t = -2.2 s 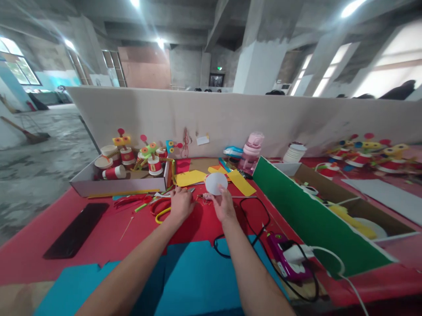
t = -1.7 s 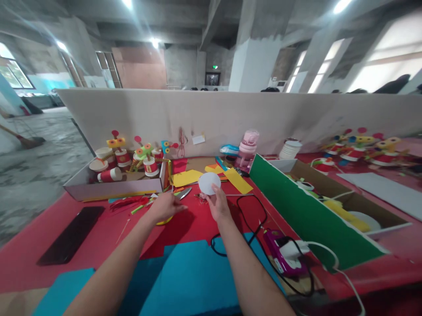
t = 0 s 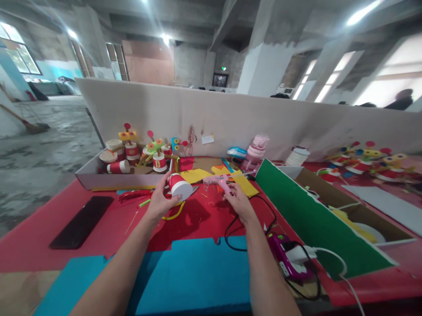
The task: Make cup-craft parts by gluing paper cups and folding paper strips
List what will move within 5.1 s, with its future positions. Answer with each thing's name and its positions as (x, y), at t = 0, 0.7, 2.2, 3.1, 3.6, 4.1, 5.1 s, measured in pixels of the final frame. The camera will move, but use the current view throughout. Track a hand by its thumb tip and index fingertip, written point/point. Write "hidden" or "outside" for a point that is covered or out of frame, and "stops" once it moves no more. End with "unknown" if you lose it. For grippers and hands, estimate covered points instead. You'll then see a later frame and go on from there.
pink hot glue gun: (219, 183) (211, 187) (213, 187) (214, 187) (216, 186) (217, 185) (212, 186)
left hand: (180, 195)/(170, 172) (173, 195)/(164, 168) (176, 196)/(168, 169) (176, 197)/(166, 168) (178, 197)/(165, 169) (175, 192)/(169, 174) (173, 191)/(176, 180)
right hand: (224, 194)/(225, 188) (211, 197)/(212, 188) (214, 195)/(214, 187) (216, 195)/(214, 195) unknown

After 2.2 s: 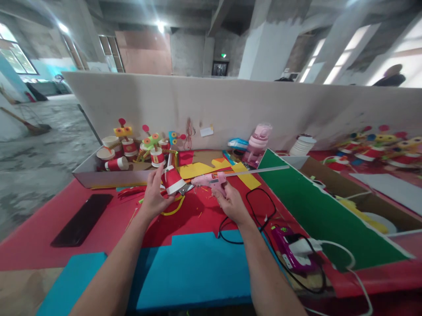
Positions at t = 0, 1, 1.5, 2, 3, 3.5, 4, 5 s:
pink hot glue gun: (211, 181) (213, 181) (214, 180) (216, 179) (210, 180) (209, 182) (207, 182) (201, 184)
left hand: (174, 192)/(163, 164) (174, 192)/(161, 164) (175, 193)/(161, 164) (172, 187)/(166, 169) (170, 187)/(173, 175) (168, 186)/(172, 175) (168, 185)/(173, 175) (165, 184)/(170, 178)

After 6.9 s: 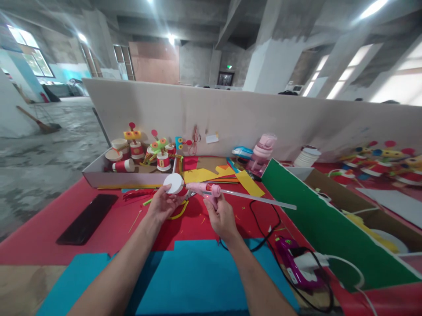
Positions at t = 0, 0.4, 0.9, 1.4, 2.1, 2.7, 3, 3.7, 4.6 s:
red paper cup with white disc base: (175, 185) (174, 184) (173, 184) (174, 185) (192, 202) (191, 218) (197, 206) (176, 183) (183, 187)
pink hot glue gun: (206, 190) (204, 189) (203, 190) (204, 189) (218, 185) (204, 192) (212, 186) (221, 185) (222, 187)
right hand: (206, 200)/(208, 191) (204, 201)/(206, 192) (204, 201)/(205, 193) (205, 201)/(206, 193) (206, 196)/(207, 189) (195, 213)/(197, 196) (202, 200)/(201, 192) (219, 192)/(216, 191) (221, 194)/(222, 197)

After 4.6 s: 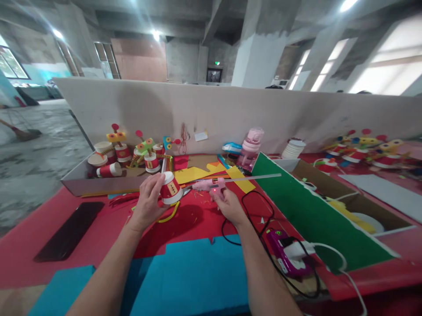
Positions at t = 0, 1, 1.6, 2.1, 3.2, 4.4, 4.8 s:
red paper cup with white disc base: (170, 189) (171, 188) (171, 188) (170, 188) (168, 193) (169, 197) (169, 198)
pink hot glue gun: (211, 185) (208, 189) (205, 190) (205, 190) (198, 192) stops
right hand: (211, 192)/(212, 195) (208, 194)/(209, 193) (206, 197)/(209, 201) (206, 196)/(208, 195) (199, 200)/(202, 198) stops

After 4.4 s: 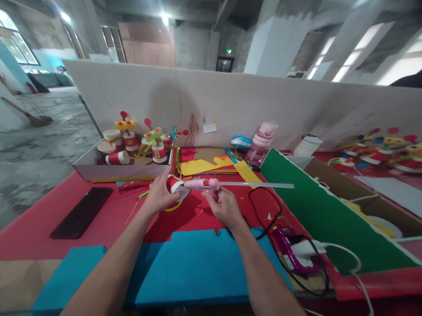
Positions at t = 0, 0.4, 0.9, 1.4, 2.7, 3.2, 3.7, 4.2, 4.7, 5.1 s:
red paper cup with white disc base: (176, 187) (176, 188) (177, 187) (175, 180) (166, 174) (190, 190) (196, 192) (206, 190) (202, 199) (203, 199)
pink hot glue gun: (204, 184) (206, 184) (209, 181) (231, 181) (233, 189) stops
yellow-handled scissors: (177, 205) (177, 205) (177, 205) (177, 205) (177, 186) stops
left hand: (178, 192)/(172, 167) (178, 192)/(172, 167) (178, 192)/(172, 166) (178, 186)/(167, 162) (171, 182)/(158, 157) (186, 200)/(187, 171) (192, 201)/(200, 180) (181, 188)/(177, 165) (177, 187)/(183, 175) (190, 201)/(206, 191)
right hand: (204, 193)/(206, 188) (205, 192)/(208, 188) (210, 189)/(213, 187) (230, 184)/(233, 186) (185, 189)/(183, 188) (201, 185)/(198, 180) (196, 196)/(196, 182) (205, 196)/(208, 181) (201, 206)/(203, 190) (201, 207)/(204, 192)

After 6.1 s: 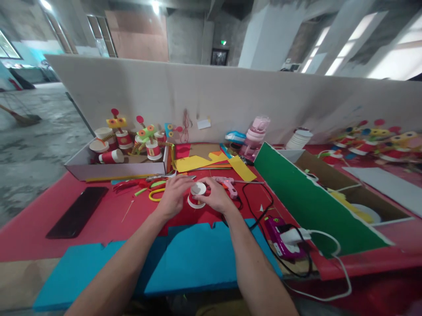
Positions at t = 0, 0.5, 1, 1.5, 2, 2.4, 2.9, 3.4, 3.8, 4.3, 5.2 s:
red paper cup with white disc base: (197, 194) (197, 193) (198, 194) (198, 194) (198, 194) (198, 193) (197, 194) (198, 195) (198, 194) (198, 195) (204, 182)
left hand: (182, 191)/(195, 184) (163, 185)/(175, 179) (165, 185)/(175, 181) (178, 198)/(188, 176) (197, 203)/(197, 183) (192, 199)/(194, 178) (183, 194)/(182, 195) (190, 200)/(186, 204) (190, 203)/(186, 205) (190, 200)/(185, 203) (189, 190)/(184, 194)
right hand: (195, 197)/(197, 185) (200, 196)/(195, 177) (197, 197)/(194, 177) (196, 206)/(198, 184) (197, 205)/(198, 189) (207, 202)/(202, 182) (207, 198)/(201, 183) (196, 195)/(192, 182) (196, 195)/(193, 182) (196, 194)/(193, 183) (207, 179)/(205, 169)

